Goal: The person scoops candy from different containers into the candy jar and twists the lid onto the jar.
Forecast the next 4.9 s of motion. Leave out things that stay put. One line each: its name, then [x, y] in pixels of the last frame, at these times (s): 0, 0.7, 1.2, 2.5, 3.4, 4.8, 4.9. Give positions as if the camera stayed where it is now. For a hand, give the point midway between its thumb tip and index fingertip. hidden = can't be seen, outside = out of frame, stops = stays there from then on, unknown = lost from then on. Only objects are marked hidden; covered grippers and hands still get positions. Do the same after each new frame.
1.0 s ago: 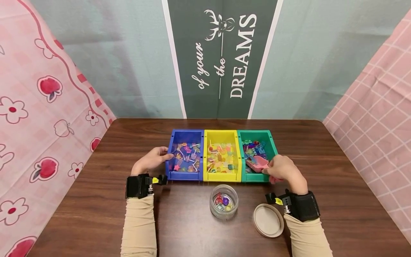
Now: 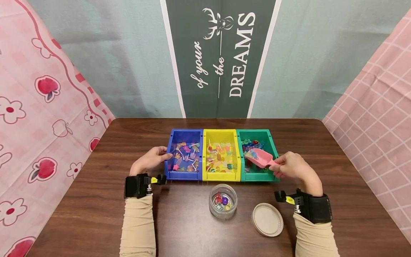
pink plastic scoop: [263, 159] [264, 160] [265, 164] [247, 187] [246, 187] [260, 175] [262, 174]
right hand: [276, 172] [280, 170] [283, 173] [263, 191] [260, 190] [278, 181] [280, 179]

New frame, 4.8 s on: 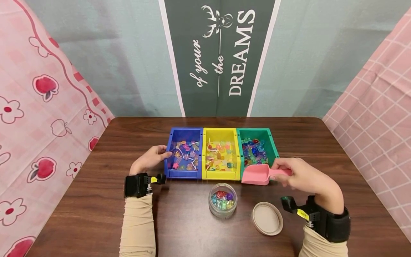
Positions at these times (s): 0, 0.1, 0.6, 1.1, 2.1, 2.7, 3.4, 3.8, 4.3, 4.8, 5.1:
pink plastic scoop: [260, 174] [262, 173] [268, 169] [264, 165] [265, 162] [263, 156] [263, 165] [262, 162] [260, 160] stops
right hand: [278, 180] [280, 178] [284, 172] [280, 167] [276, 155] [272, 153] [277, 166] [276, 170] [270, 172] [271, 171] [269, 169]

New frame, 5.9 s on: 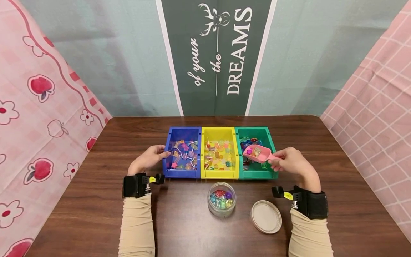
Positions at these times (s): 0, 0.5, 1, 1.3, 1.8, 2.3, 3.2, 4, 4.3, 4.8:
pink plastic scoop: [260, 154] [261, 154] [261, 156] [257, 164] [247, 177] [242, 186] [242, 186] [259, 171] [263, 167] [265, 164]
right hand: [275, 162] [276, 163] [278, 165] [274, 173] [264, 185] [258, 192] [258, 191] [275, 178] [277, 174] [277, 172]

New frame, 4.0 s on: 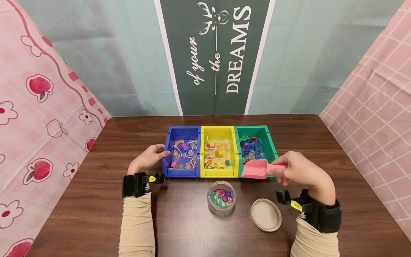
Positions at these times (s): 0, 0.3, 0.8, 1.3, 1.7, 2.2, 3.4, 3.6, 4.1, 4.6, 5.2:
pink plastic scoop: [259, 169] [263, 166] [264, 163] [263, 161] [260, 160] [254, 155] [257, 151] [258, 150] [259, 149] [258, 152] [254, 163]
right hand: [275, 177] [277, 173] [276, 170] [276, 170] [273, 169] [262, 166] [269, 160] [270, 160] [272, 159] [274, 162] [271, 172]

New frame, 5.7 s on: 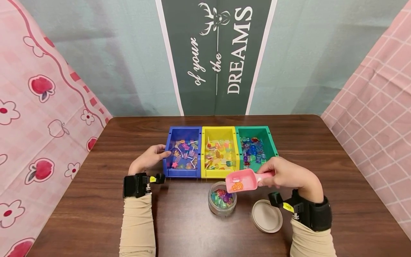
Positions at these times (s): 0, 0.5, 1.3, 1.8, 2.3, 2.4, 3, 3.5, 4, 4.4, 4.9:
pink plastic scoop: [245, 181] [243, 183] [245, 182] [250, 175] [266, 165] [265, 164] [263, 163] [261, 161] [258, 159] [256, 155] [255, 152]
left hand: [172, 152] [172, 152] [173, 152] [173, 150] [183, 148] [191, 153] [223, 198] [225, 195] unknown
right hand: [262, 187] [259, 188] [260, 188] [266, 181] [282, 172] [281, 171] [278, 169] [275, 169] [270, 168] [264, 166] [265, 162]

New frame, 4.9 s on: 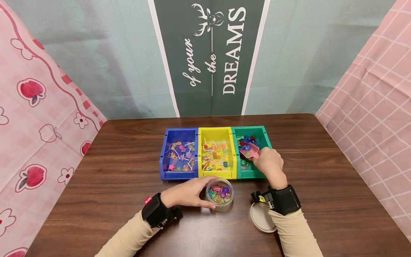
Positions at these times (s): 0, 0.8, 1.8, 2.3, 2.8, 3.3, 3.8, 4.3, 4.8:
pink plastic scoop: [251, 152] [252, 153] [257, 150] [257, 151] [259, 153] [259, 157] [252, 170] [245, 182] [243, 183]
right hand: [262, 161] [261, 159] [271, 159] [272, 160] [275, 162] [277, 166] [270, 177] [262, 187] [259, 188]

